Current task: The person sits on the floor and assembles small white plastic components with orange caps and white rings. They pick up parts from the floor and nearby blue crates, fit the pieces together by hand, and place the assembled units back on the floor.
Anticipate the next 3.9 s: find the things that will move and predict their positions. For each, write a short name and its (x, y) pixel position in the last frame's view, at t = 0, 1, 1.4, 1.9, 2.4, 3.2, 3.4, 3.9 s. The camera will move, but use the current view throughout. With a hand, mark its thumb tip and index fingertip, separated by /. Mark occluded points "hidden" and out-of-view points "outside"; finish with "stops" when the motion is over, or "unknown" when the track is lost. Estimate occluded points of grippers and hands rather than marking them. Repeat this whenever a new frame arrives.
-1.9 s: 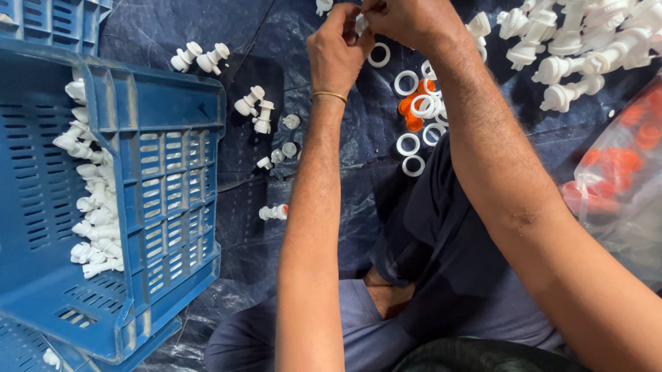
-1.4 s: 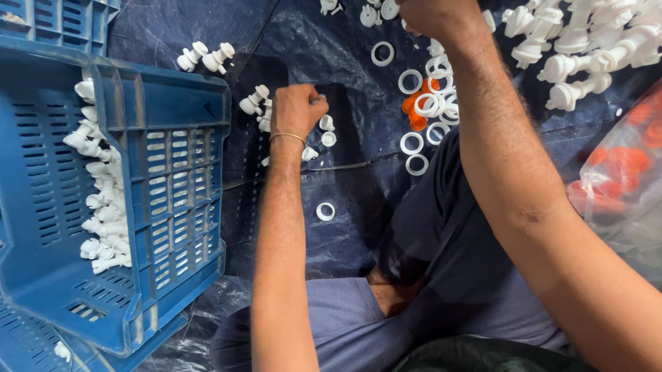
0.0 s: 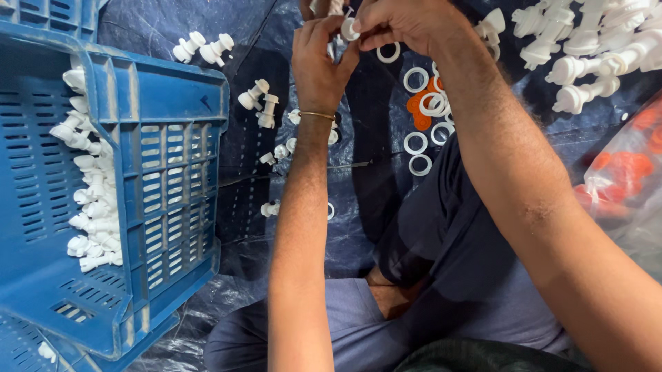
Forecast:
small white tap cap: (350, 29) (287, 92) stops
left hand: (357, 38)/(343, 18) (374, 17)/(362, 2) (381, 0)/outside (353, 5)/(354, 6) (334, 38)/(329, 27) outside outside outside
right hand: (354, 22)/(352, 22) (385, 17)/(390, 9) unknown

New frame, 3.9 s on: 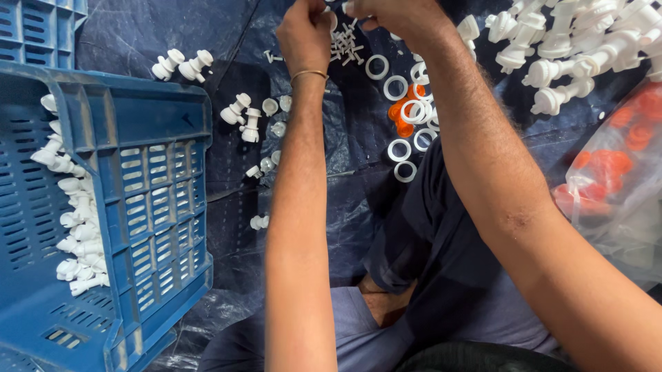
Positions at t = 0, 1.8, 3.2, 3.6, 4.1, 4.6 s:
small white tap cap: hidden hidden (326, 195) (344, 209) (355, 214) (360, 208)
right hand: (345, 3)/outside (350, 22)/(346, 24) (344, 99)/(342, 95) (363, 197)/(364, 194) (362, 213)/(360, 205) (362, 200)/(358, 189)

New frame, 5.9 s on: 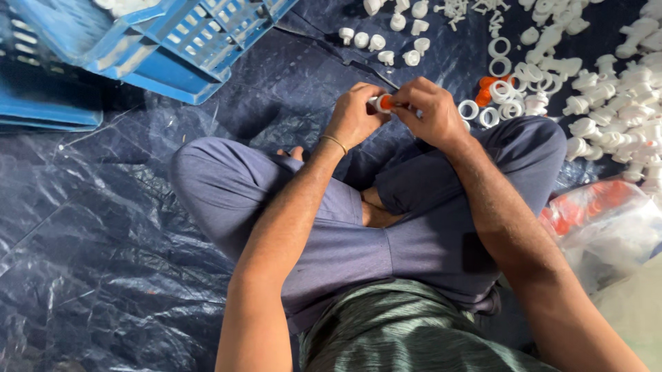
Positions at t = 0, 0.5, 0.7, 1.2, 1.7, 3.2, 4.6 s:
white plastic tap body with orange insert: (380, 103) (381, 111) (384, 114) (385, 105) (383, 101) (367, 85) (371, 94)
small white tap cap: hidden hidden hidden hidden hidden (402, 87) (388, 92)
left hand: (389, 118)/(384, 96) (390, 120)/(384, 102) (391, 124)/(388, 103) (402, 117)/(393, 89) (401, 111)/(400, 86) (388, 80)/(385, 81) (383, 95)/(382, 89)
right hand: (398, 111)/(396, 100) (391, 115)/(391, 103) (392, 115)/(396, 102) (396, 102)/(399, 95) (396, 110)/(392, 102) (399, 92)/(401, 78) (397, 85)/(389, 87)

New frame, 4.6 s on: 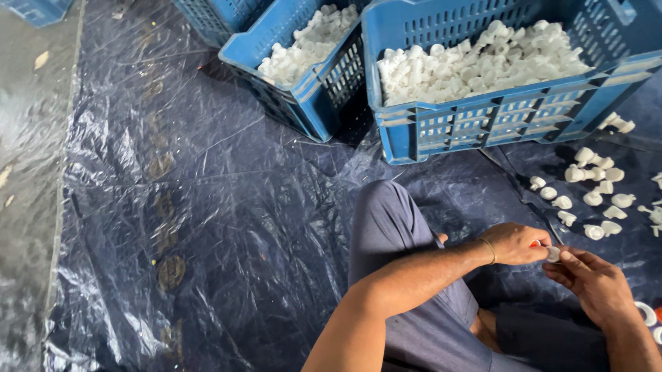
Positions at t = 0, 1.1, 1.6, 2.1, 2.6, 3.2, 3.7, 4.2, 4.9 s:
white plastic tap body with orange insert: (537, 245) (541, 240) (541, 242) (546, 244) (530, 251) (540, 259) (547, 258) (530, 226) (545, 254)
white plastic ring: hidden hidden hidden hidden hidden hidden hidden (523, 264) (562, 258)
small white tap cap: (553, 254) (555, 252) (557, 252) (560, 249) (560, 255) (555, 261) (556, 261) (539, 226) hidden
left hand: (547, 253)/(547, 248) (541, 245)/(551, 242) (549, 251)/(552, 244) (556, 250)/(553, 243) (539, 265)/(534, 253) (545, 276)/(562, 244) (553, 268)/(567, 249) (546, 238)/(549, 222) (537, 262)/(556, 245)
right hand: (568, 254)/(557, 251) (570, 257)/(567, 255) (571, 258)/(567, 254) (572, 256)/(570, 252) (566, 260)/(567, 258) (566, 268)/(571, 265) (569, 266)/(567, 263) (517, 273)/(523, 267) (549, 270)/(576, 249)

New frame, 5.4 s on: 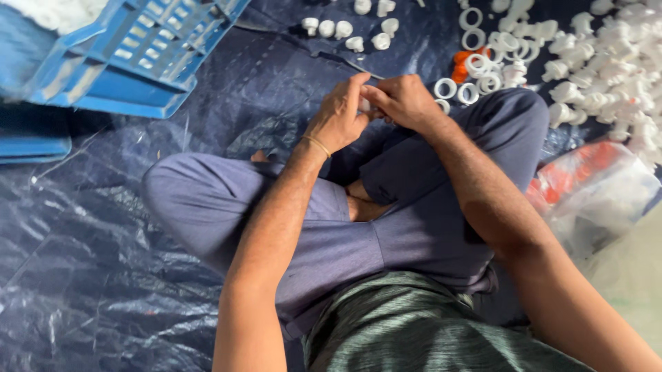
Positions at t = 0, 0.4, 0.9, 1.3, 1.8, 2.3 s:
white plastic tap body with orange insert: (363, 104) (353, 98) (357, 100) (363, 96) (369, 92) (372, 101)
white plastic ring: (369, 104) (358, 98) (363, 95) (367, 93) (372, 90) (373, 101)
left hand: (369, 109)/(365, 73) (354, 87)/(349, 88) (368, 101)/(353, 72) (385, 115)/(355, 66) (365, 97)/(364, 85) (364, 102)/(365, 98)
right hand: (364, 90)/(375, 100) (365, 93)/(370, 87) (377, 70)/(375, 84) (361, 98)/(369, 97) (373, 70)/(378, 98) (369, 79)/(371, 91)

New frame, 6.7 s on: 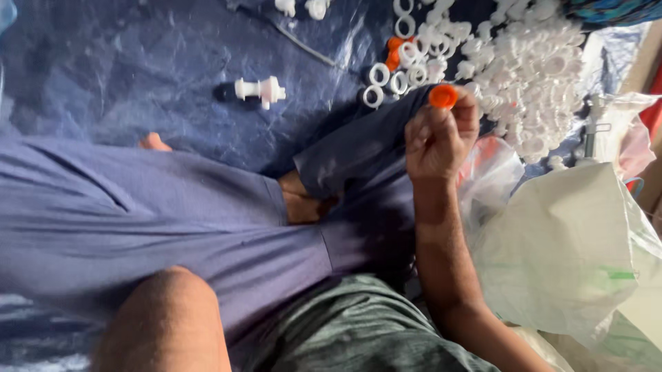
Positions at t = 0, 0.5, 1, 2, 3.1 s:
orange cap: (443, 97) (421, 71) (392, 76) (300, 32) (292, 63)
right hand: (443, 109)/(448, 93) (420, 76)/(426, 73) (393, 93)/(401, 64) (298, 30)/(298, 28) (299, 44)/(291, 48)

